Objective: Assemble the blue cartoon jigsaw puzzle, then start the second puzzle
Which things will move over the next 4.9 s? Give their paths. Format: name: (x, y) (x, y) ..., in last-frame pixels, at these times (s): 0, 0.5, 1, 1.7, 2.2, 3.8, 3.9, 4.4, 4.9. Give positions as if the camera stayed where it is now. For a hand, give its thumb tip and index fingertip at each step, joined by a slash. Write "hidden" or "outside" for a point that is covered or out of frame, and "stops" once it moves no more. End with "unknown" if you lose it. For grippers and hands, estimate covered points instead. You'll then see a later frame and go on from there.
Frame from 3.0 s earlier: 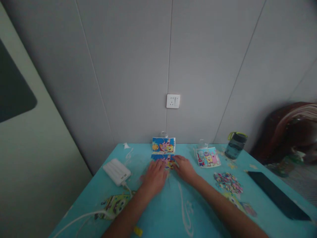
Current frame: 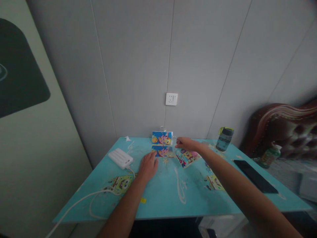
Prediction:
pink and turquoise cartoon picture card: (188, 157) (177, 168) (170, 167) (153, 158) (148, 157) (149, 148) (148, 148) (163, 143) (165, 150)
clear plastic container: (177, 143) (163, 152) (155, 151) (145, 146) (145, 146) (146, 143) (145, 143) hidden hidden
left hand: (159, 160)/(158, 153) (161, 161)/(155, 146) (154, 157)/(150, 146) (143, 150)/(140, 146) (145, 153)/(139, 144) (147, 150)/(144, 147) (146, 151)/(144, 148) (160, 145)/(160, 142) (159, 148)/(160, 145)
right hand: (176, 147)/(177, 145) (167, 156)/(163, 150) (167, 153)/(165, 144) (157, 148)/(151, 141) (151, 147)/(148, 141) (153, 160)/(155, 147) (153, 161)/(154, 147) (172, 145)/(175, 137) (172, 149)/(174, 144)

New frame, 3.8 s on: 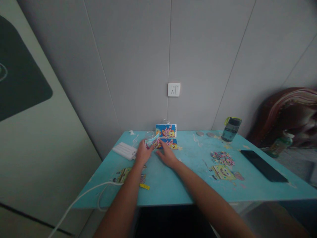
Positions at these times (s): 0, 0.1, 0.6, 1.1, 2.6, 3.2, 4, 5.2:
pink and turquoise cartoon picture card: (153, 141) (152, 141) (167, 135) (169, 142) stops
pile of small colorful puzzle pieces: (222, 158) (222, 158) (222, 158) (222, 158) (218, 159) (194, 176) (176, 182) (170, 177)
left hand: (151, 143)/(149, 140) (151, 144)/(148, 140) (164, 138)/(164, 135) (163, 140)/(164, 137) (164, 154)/(167, 152) (172, 179)/(176, 172) (175, 180)/(175, 171) (168, 169)/(167, 163)
right hand: (158, 152)/(159, 139) (158, 153)/(158, 140) (176, 137)/(179, 129) (177, 141)/(178, 136) (208, 156)/(209, 150) (183, 166)/(179, 159) (183, 164)/(180, 162) (178, 164)/(177, 163)

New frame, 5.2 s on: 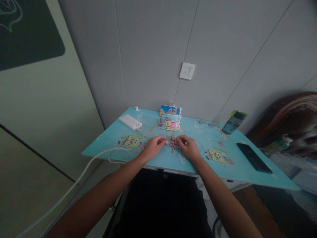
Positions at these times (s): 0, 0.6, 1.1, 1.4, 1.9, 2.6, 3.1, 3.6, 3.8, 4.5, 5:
small yellowish puzzle piece: hidden hidden hidden hidden hidden hidden hidden (185, 141) (191, 140) stops
right hand: (178, 140)/(176, 140) (175, 146)/(171, 141) (173, 148)/(169, 143) (173, 146)/(169, 142) (172, 146)/(170, 146) (174, 142)/(172, 144) (172, 144)/(171, 145) (186, 141)/(184, 143) (194, 140)/(192, 142) (180, 147)/(179, 147) (175, 153)/(173, 152)

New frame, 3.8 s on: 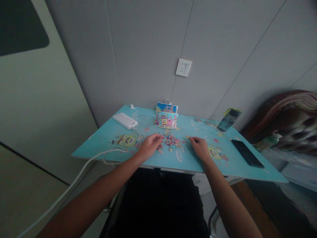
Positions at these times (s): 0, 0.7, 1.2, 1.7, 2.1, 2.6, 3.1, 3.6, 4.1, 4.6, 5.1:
left hand: (163, 139)/(163, 138) (163, 138)/(163, 136) (163, 139)/(163, 137) (157, 143)/(156, 141) (153, 144)/(154, 141) (149, 146)/(156, 144) (150, 148)/(158, 147) (150, 149)/(159, 148) (151, 150)/(159, 149) (153, 151)/(160, 151) (152, 151)/(158, 151)
right hand: (190, 138)/(189, 140) (177, 146)/(176, 145) (171, 151)/(170, 150) (171, 151)/(170, 149) (164, 144)/(163, 144) (161, 153)/(160, 150) (167, 147)/(167, 153) (177, 151)/(175, 149) (197, 142)/(196, 141) (174, 150)/(173, 149) (166, 150)/(167, 149)

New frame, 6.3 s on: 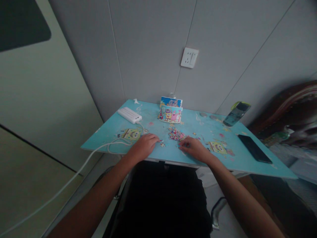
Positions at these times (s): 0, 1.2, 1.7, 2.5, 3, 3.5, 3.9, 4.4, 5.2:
left hand: (154, 143)/(160, 142) (154, 143)/(160, 143) (154, 143)/(160, 143) (154, 143)/(160, 142) (158, 146)/(164, 145) (161, 149)/(170, 148) stops
right hand: (181, 147)/(179, 146) (185, 142)/(182, 138) (183, 143)/(182, 139) (171, 144)/(170, 141) (187, 140)/(186, 139) (193, 138)/(191, 138) (210, 135)/(210, 136) (190, 140)/(188, 138) (186, 141)/(186, 142)

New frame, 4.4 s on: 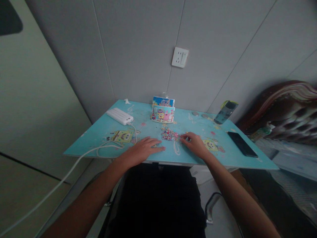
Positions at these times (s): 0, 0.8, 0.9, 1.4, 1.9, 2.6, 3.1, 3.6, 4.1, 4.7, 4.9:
right hand: (183, 139)/(181, 137) (179, 141)/(179, 142) (177, 142)/(179, 143) (179, 136)/(179, 136) (178, 137)/(178, 138) (167, 142)/(165, 143) (171, 142)/(170, 143) (197, 132)/(198, 133) (200, 130)/(200, 131) (191, 134)/(189, 132) (190, 134)/(189, 133)

